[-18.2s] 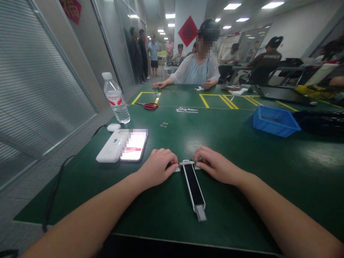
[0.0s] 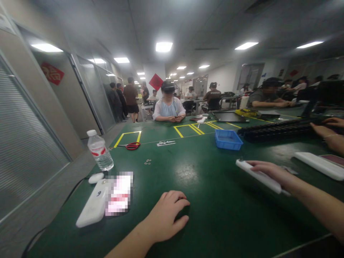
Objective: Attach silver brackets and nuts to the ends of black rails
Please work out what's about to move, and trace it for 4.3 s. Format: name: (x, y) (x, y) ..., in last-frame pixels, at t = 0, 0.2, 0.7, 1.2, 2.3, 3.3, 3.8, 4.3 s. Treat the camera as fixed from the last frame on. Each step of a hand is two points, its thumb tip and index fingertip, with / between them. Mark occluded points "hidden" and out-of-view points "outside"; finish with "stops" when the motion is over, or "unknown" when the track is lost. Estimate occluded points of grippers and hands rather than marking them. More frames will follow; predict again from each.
black rail with white edges: (261, 177) (218, 190) (188, 202) stops
left hand: (186, 220)/(192, 208) (184, 218)/(190, 205) (182, 212)/(186, 193) (188, 225)/(191, 198) stops
right hand: (251, 165)/(243, 164) (209, 184)/(201, 175) (181, 195)/(176, 187) (186, 200)/(176, 185) unknown

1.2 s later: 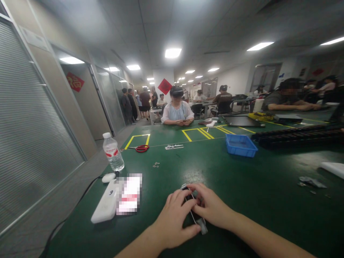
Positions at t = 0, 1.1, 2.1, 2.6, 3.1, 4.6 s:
left hand: (197, 231)/(200, 204) (200, 234)/(201, 206) (200, 233)/(201, 206) (201, 232)/(201, 206) (199, 233)/(201, 206) (210, 250)/(209, 245)

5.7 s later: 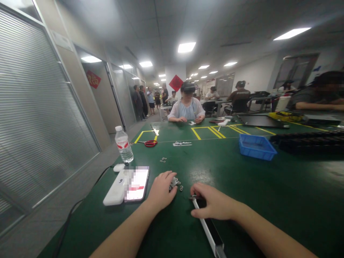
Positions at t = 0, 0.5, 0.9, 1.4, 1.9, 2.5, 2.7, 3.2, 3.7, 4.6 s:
black rail with white edges: (209, 224) (209, 220) (209, 220) (209, 220) (209, 220) (208, 216) stops
bunch of silver brackets: (174, 183) (171, 181) (167, 178) (165, 181) (163, 179) (159, 174) stops
left hand: (174, 187)/(177, 175) (170, 185)/(172, 173) (167, 179)/(170, 173) (168, 183)/(169, 176) (165, 181)/(165, 176) (160, 178)/(162, 174) (167, 182)/(169, 172) (182, 192)/(182, 189) (168, 182)/(172, 180) (186, 200)/(187, 182)
right hand: (195, 216)/(194, 199) (194, 205)/(195, 195) (194, 204)/(195, 194) (194, 205)/(194, 195) (194, 203)/(194, 194) (194, 197)/(194, 191) stops

